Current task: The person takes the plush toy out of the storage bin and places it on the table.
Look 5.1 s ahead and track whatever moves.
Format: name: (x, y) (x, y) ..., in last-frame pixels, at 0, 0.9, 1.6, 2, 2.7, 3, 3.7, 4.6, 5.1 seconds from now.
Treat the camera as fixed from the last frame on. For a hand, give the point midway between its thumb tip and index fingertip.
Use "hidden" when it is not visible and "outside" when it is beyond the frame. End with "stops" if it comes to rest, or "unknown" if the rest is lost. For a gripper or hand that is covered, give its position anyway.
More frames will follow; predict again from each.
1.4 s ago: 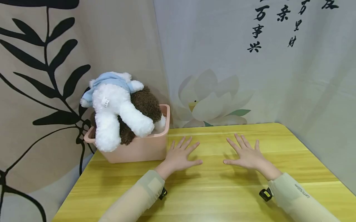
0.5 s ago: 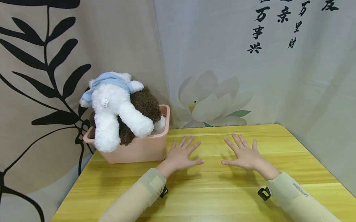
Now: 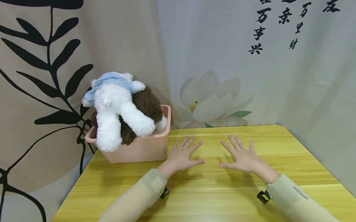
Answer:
white teddy bear in blue hoodie: (114, 101) (114, 101) (114, 101) (114, 101) (114, 101) (114, 100) (123, 90) (143, 86) (143, 85)
left hand: (200, 151) (183, 150) (156, 142) (156, 143) (154, 146) (155, 145) stops
right hand: (218, 152) (196, 134) (173, 114) (140, 97) (89, 99) (91, 104) (115, 87) (146, 84) (132, 80)

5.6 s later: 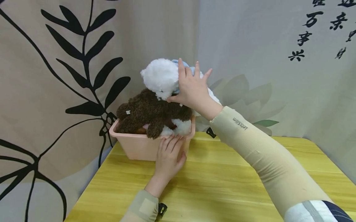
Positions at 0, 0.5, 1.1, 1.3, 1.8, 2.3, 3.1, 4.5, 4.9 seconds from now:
white teddy bear in blue hoodie: (178, 83) (180, 83) (204, 76) (219, 75) (245, 96) (233, 120) (223, 125) (226, 129) (226, 129)
left hand: (181, 145) (180, 144) (183, 137) stops
right hand: (170, 80) (178, 80) (206, 68) (221, 65) (246, 87) (235, 111) (223, 117) (213, 96) (170, 108)

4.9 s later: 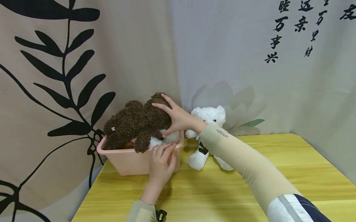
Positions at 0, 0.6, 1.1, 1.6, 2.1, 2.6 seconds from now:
dark brown teddy bear: (141, 121) (139, 104) (173, 78) (146, 95) (140, 107) (164, 73)
right hand: (155, 120) (157, 97) (190, 59) (162, 78) (155, 91) (186, 52)

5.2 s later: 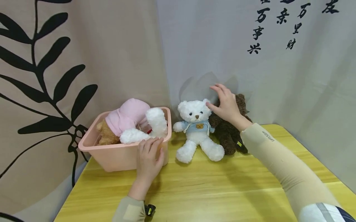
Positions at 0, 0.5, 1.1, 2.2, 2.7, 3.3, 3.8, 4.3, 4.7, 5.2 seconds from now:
tan teddy bear in pink hoodie: (122, 120) (122, 120) (119, 121) (121, 122) (120, 118) (137, 82) (143, 96) (134, 102) (133, 102) (146, 78)
right hand: (204, 96) (133, 111) (127, 114) (132, 115) (133, 105) (144, 56) (143, 75) (135, 89) (133, 89) (147, 62)

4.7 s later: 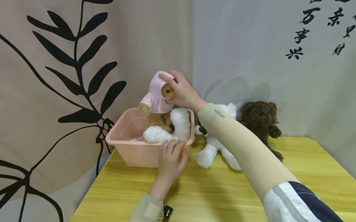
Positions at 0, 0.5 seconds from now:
tan teddy bear in pink hoodie: (159, 102) (175, 79)
right hand: (160, 88) (177, 62)

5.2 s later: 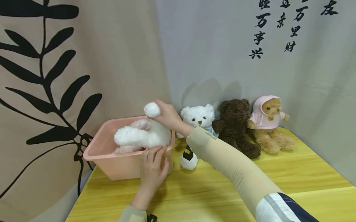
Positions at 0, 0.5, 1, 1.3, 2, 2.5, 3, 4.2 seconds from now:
white teddy bear in red hoodie: (154, 136) (153, 124) (166, 114) (171, 113) (173, 112) (173, 114) (174, 113) (180, 109)
right hand: (147, 110) (153, 85) (173, 95) (179, 100) (169, 104) (161, 110) (164, 111) (171, 104)

